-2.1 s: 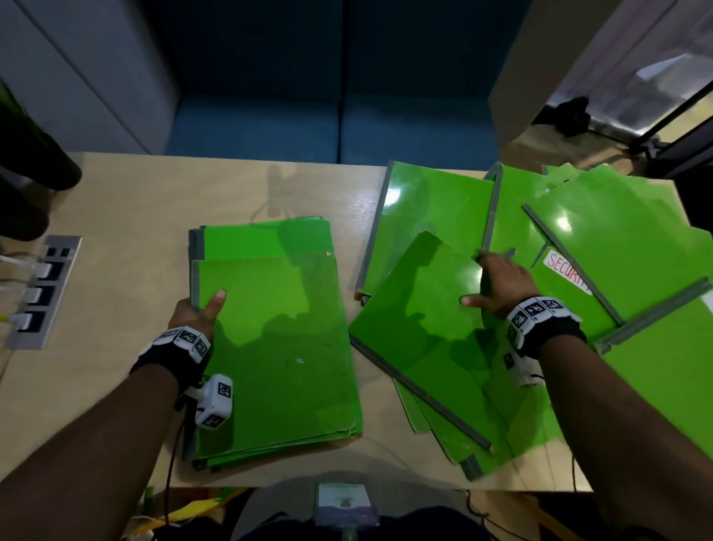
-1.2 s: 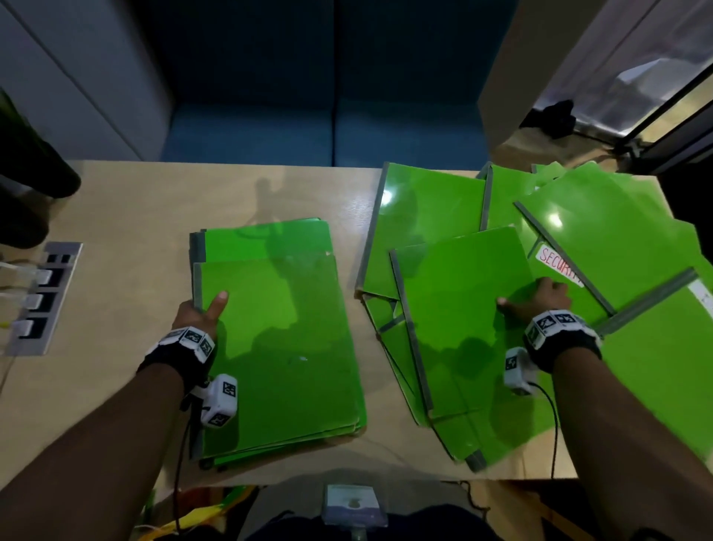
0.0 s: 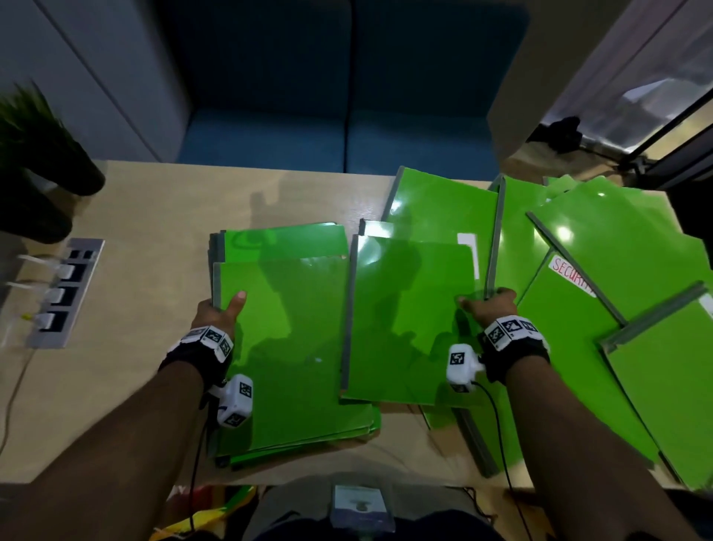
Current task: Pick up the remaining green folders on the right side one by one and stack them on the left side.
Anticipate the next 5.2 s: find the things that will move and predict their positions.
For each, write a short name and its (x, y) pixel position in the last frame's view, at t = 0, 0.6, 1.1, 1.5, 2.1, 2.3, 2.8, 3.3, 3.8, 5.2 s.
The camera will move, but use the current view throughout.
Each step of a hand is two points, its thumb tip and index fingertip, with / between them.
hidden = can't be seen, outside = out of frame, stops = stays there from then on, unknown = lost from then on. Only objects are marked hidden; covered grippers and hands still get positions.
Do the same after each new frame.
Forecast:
green folder with grey spine: (410, 321) (382, 312) (378, 286) (318, 371) (315, 372) (318, 371) (284, 372) (279, 371) (316, 342) (375, 343)
green folder with grey spine: (443, 212) (443, 212) (443, 212) (443, 212) (443, 212) (426, 223) (412, 282) (412, 277) (574, 324) (638, 341)
green folder with small white label: (671, 379) (671, 379) (671, 379) (671, 379) (671, 379) (671, 379) (671, 379) (671, 379) (671, 379) (556, 300)
left hand: (244, 292)/(220, 307) (243, 293)/(220, 308) (243, 292)/(221, 308) (239, 307)/(226, 321) (259, 312)/(222, 318) (259, 316)/(218, 320) (229, 313)/(198, 319) (227, 310)/(196, 323) (266, 277)/(260, 279) (338, 276)/(314, 285)
right hand: (458, 306)/(498, 298) (428, 305)/(483, 310) (422, 289)/(448, 272) (366, 337)/(389, 334) (309, 287)/(325, 269) (379, 263)/(398, 241) (429, 304)/(468, 280) (456, 272)/(482, 270) (624, 328)/(638, 366) (661, 372)/(695, 373)

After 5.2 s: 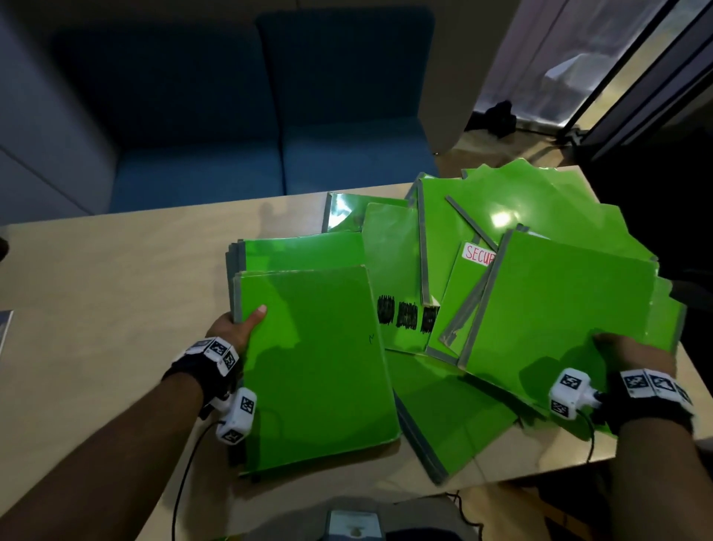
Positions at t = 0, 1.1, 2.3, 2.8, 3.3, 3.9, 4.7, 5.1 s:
green folder with grey spine: (563, 318) (541, 340) (480, 340) (467, 338) (433, 262) (318, 365) (299, 376) (299, 376)
green folder with torn label: hidden hidden (579, 294) (579, 294) (579, 294) (579, 294) (579, 294) (564, 319)
left hand: (264, 305)/(246, 317) (263, 327)/(251, 327) (266, 325)/(251, 338) (265, 326)/(250, 330) (267, 331)/(254, 332) (265, 327)/(244, 334) (258, 336)/(217, 353) (257, 334)/(219, 356)
right hand: (588, 345)/(620, 339) (424, 272)/(424, 260) (508, 315)/(512, 265) (498, 306)/(510, 268) (467, 253)/(477, 245) (361, 329)/(388, 301) (391, 305)/(385, 296) (500, 295)/(510, 291)

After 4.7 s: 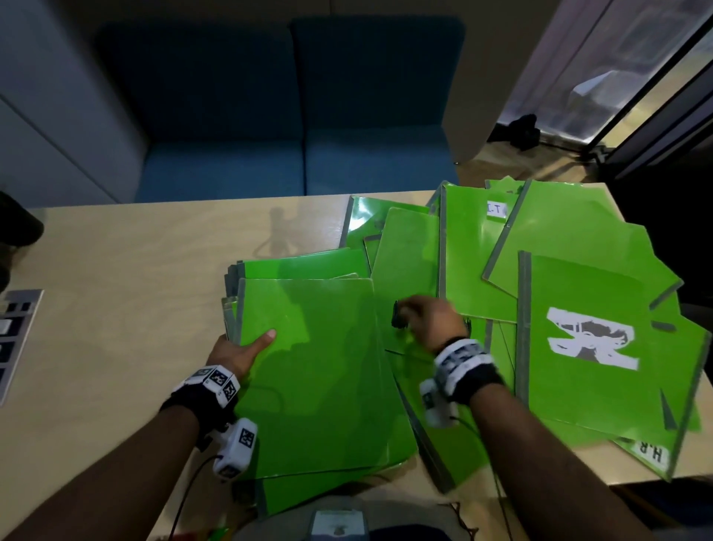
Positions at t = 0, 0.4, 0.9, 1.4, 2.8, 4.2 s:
green folder with torn label: (585, 346) (581, 336) (583, 328) (585, 322) (552, 239) (320, 383)
green folder with grey spine: (568, 232) (568, 232) (568, 232) (568, 232) (613, 170) hidden
left hand: (274, 331)/(233, 345) (273, 329)/(234, 348) (272, 329)/(247, 353) (274, 326)/(232, 348) (275, 326)/(233, 347) (267, 335)/(239, 337)
right hand: (407, 311)/(402, 301) (518, 308)/(528, 305) unknown

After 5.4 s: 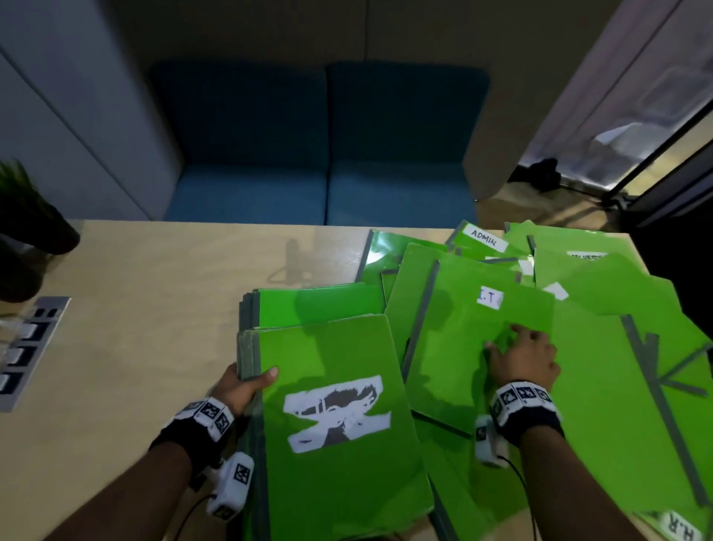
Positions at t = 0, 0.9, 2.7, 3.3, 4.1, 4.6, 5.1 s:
green folder with torn label: (340, 429) (307, 425) (310, 427) (283, 484) hidden hidden hidden
green folder labelled I.T: (477, 346) (447, 328) (469, 345) (349, 347) (289, 415) (295, 430) (299, 437)
green folder with grey spine: hidden hidden hidden (449, 321) (449, 321) (440, 321) (437, 336)
left hand: (277, 372)/(268, 366) (246, 367)/(232, 367) (249, 366)/(235, 366) (251, 362)/(234, 365) (252, 362)/(228, 363) (254, 368)/(222, 364) (255, 370)/(235, 371)
right hand: (480, 346)/(510, 337) (474, 330)/(496, 338) (508, 360)/(514, 369) (411, 330)/(431, 315) (330, 337)/(334, 305) (390, 339)/(400, 315) (434, 361)/(463, 342)

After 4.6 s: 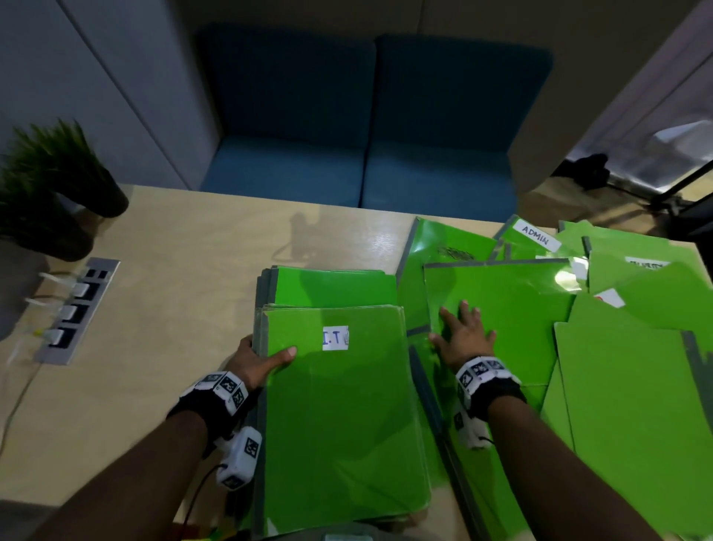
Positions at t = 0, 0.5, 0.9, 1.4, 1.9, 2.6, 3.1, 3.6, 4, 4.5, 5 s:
green folder with grey spine: (499, 321) (492, 335) (485, 318) (490, 301) (595, 398) (539, 368) (559, 365) (525, 294) (544, 292) (502, 337) (472, 315)
left hand: (297, 348)/(262, 339) (299, 350)/(274, 347) (283, 358)/(262, 358) (279, 361)/(265, 360) (279, 360)/(262, 363) (280, 359)/(259, 361) stops
right hand: (431, 331)/(442, 308) (476, 359)/(506, 342) (481, 351)/(535, 347) (515, 314)/(535, 319) (652, 381)/(678, 403) (580, 363)/(608, 369) (600, 363)/(630, 367) (554, 248)/(567, 217) (589, 270)/(611, 269) (519, 344)/(540, 351) (529, 318)/(543, 317)

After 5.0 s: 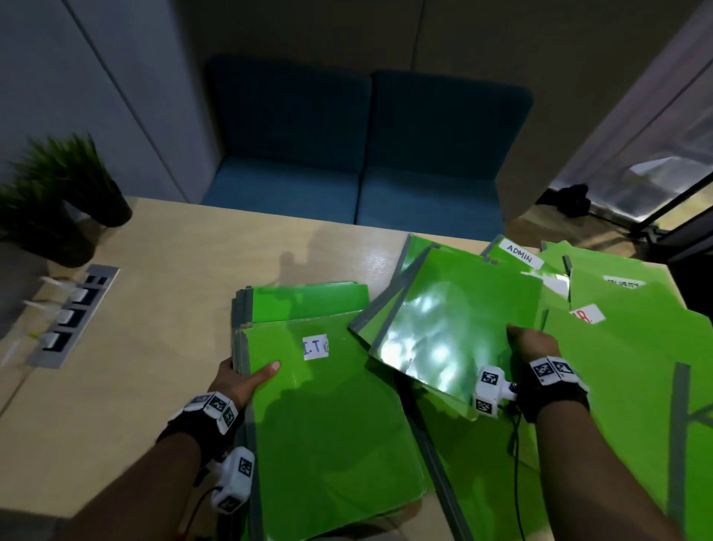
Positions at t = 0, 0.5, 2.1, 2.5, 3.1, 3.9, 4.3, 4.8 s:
green folder labelled I.T: (332, 422) (276, 442) hidden hidden hidden hidden hidden hidden
green folder with grey spine: (459, 323) (362, 370) (325, 402) (321, 399) (320, 398) (312, 396) (306, 395) (313, 395)
green folder with grey spine: (479, 469) (479, 469) (471, 415) (564, 257) (617, 350) (640, 408) (664, 425) (670, 425)
right hand: (514, 329)/(527, 330) (416, 346)/(429, 328) (459, 355)/(502, 328) (622, 243)/(646, 263) (611, 258)/(613, 234) (547, 414)/(509, 355) (558, 391)/(523, 361) (569, 410)/(532, 353)

